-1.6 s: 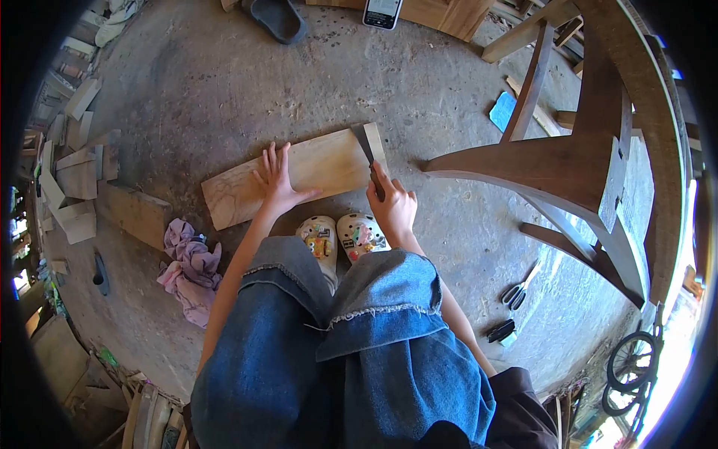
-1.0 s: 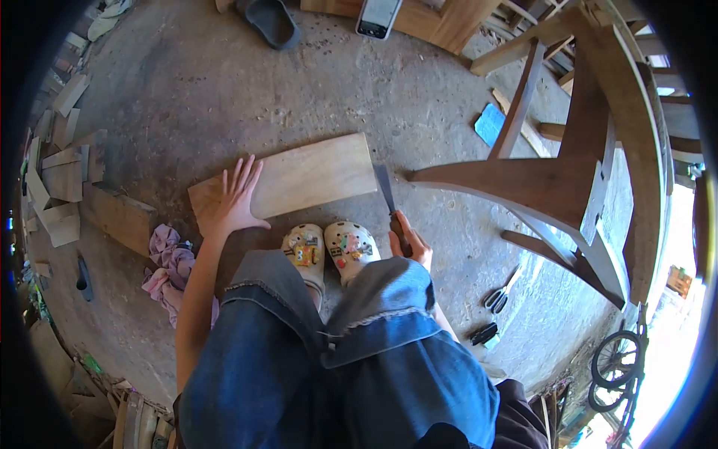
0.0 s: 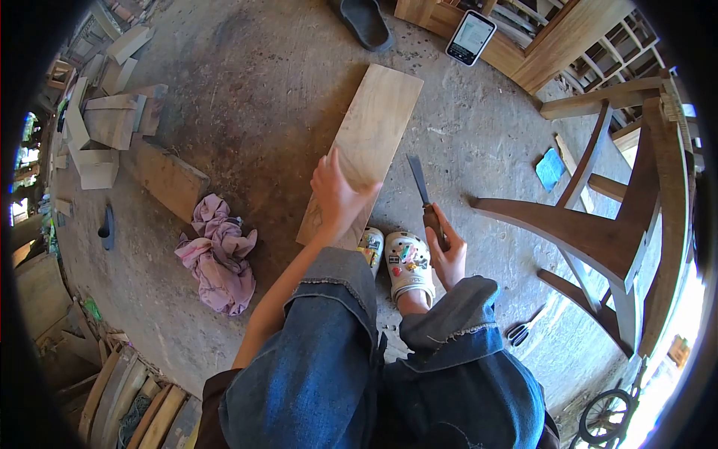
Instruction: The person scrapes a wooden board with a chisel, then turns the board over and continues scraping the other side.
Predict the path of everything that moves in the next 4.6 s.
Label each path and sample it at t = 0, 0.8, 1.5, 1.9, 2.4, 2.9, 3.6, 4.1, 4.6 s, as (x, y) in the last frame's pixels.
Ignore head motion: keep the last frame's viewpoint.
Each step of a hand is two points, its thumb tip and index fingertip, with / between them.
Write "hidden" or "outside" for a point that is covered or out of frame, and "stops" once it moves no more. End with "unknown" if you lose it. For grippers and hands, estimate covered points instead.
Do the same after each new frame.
light wooden board: (362, 152) (380, 156) (410, 172) (408, 171) stops
metal scraper chisel with dark handle: (426, 203) (422, 199) (429, 206) (428, 206) (426, 195) (425, 189) (421, 197) (416, 173) (403, 190)
left hand: (371, 183)/(330, 150) (344, 207)/(345, 212) (404, 243)/(400, 241) (404, 243)/(394, 243) (403, 242)/(396, 240) (403, 241)/(395, 241) (402, 242)/(393, 236) stops
right hand: (429, 233)/(435, 208) (429, 235)/(436, 202) (433, 233)/(438, 207) (431, 232)/(437, 207) (430, 221)/(432, 198) (430, 216)/(432, 194) (426, 222)/(427, 200) (422, 200)/(422, 178) (411, 218)/(410, 195)

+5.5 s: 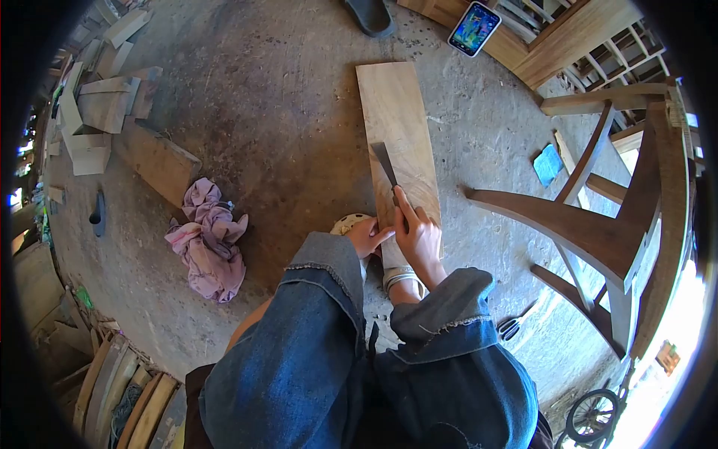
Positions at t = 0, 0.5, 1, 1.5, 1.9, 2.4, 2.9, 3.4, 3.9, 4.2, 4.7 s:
metal scraper chisel with dark handle: (394, 184) (391, 178) (399, 194) (420, 176) (435, 200) (431, 180) (426, 161) (425, 161) (425, 168) (425, 158) (425, 150)
right hand: (400, 208)/(400, 185) (399, 206)/(399, 183) (407, 220)/(409, 196) (427, 204)/(431, 181) (439, 226)/(442, 204) unknown

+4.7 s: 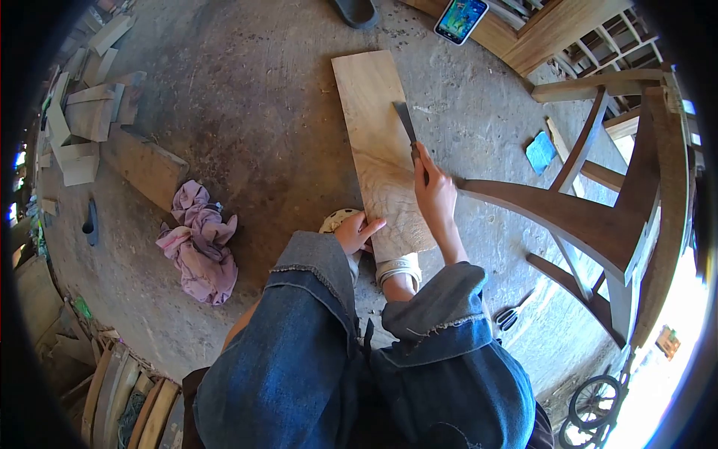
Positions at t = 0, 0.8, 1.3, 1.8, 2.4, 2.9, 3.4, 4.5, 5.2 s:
metal scraper chisel with dark handle: (413, 141) (415, 159) (415, 159) (411, 146) (408, 145) (409, 148) (407, 148) (408, 163) (405, 151)
right hand: (419, 165)/(421, 145) (419, 178)/(421, 157) (420, 179)/(421, 159) (418, 170)/(419, 149) (414, 165)/(414, 145) (414, 166)/(416, 147) (413, 167)/(414, 148) (414, 183)/(415, 162) (411, 173)/(413, 154)

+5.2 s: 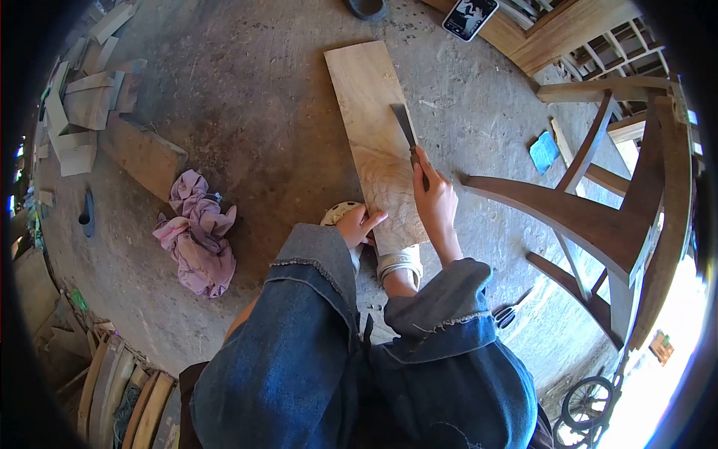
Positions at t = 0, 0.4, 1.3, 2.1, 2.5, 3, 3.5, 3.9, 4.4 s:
metal scraper chisel with dark handle: (412, 145) (410, 140) (405, 116) (415, 142) (410, 122) (413, 129) (414, 137) (409, 115) (408, 107)
right hand: (417, 167)/(419, 147) (414, 162)/(416, 142) (411, 138)/(413, 120) (419, 163)/(421, 143) (416, 144)/(417, 127) (418, 151)/(420, 132) (419, 156)/(421, 137) (415, 136)/(416, 120) (413, 127)/(414, 111)

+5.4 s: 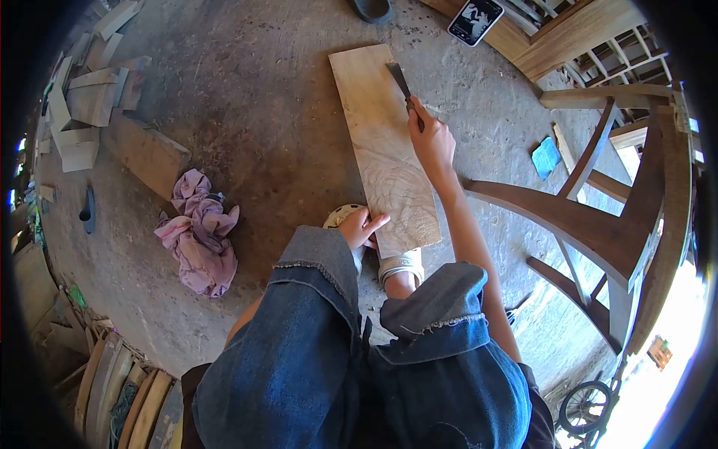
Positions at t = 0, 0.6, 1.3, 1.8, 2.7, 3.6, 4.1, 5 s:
metal scraper chisel with dark handle: (407, 97) (407, 88) (406, 98) (405, 87) (408, 136) (404, 125) (404, 127) (405, 140)
right hand: (414, 117)/(414, 103) (412, 105)/(413, 92) (410, 113)/(411, 99) (410, 99)/(411, 87) (413, 156)/(415, 138) (410, 147)/(411, 129) (411, 152)/(413, 132) (410, 161)/(412, 142)

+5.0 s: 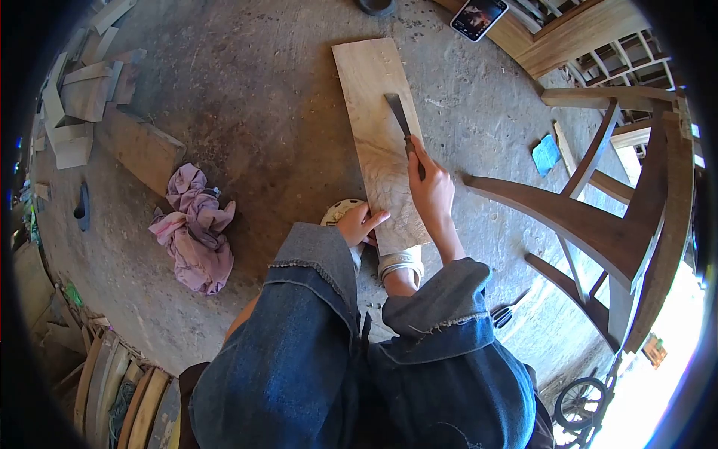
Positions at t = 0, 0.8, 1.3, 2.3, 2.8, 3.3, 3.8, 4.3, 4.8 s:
metal scraper chisel with dark handle: (407, 135) (399, 101) (396, 106) (391, 102) (392, 94) (392, 94) (392, 88) (391, 89) (389, 93)
right hand: (413, 156)/(414, 137) (405, 124)/(406, 108) (404, 127)/(403, 111) (398, 121)/(398, 104) (399, 118)/(399, 100) (398, 114)/(398, 99) (397, 107)/(397, 92) (395, 107)/(396, 93) (394, 111)/(395, 98)

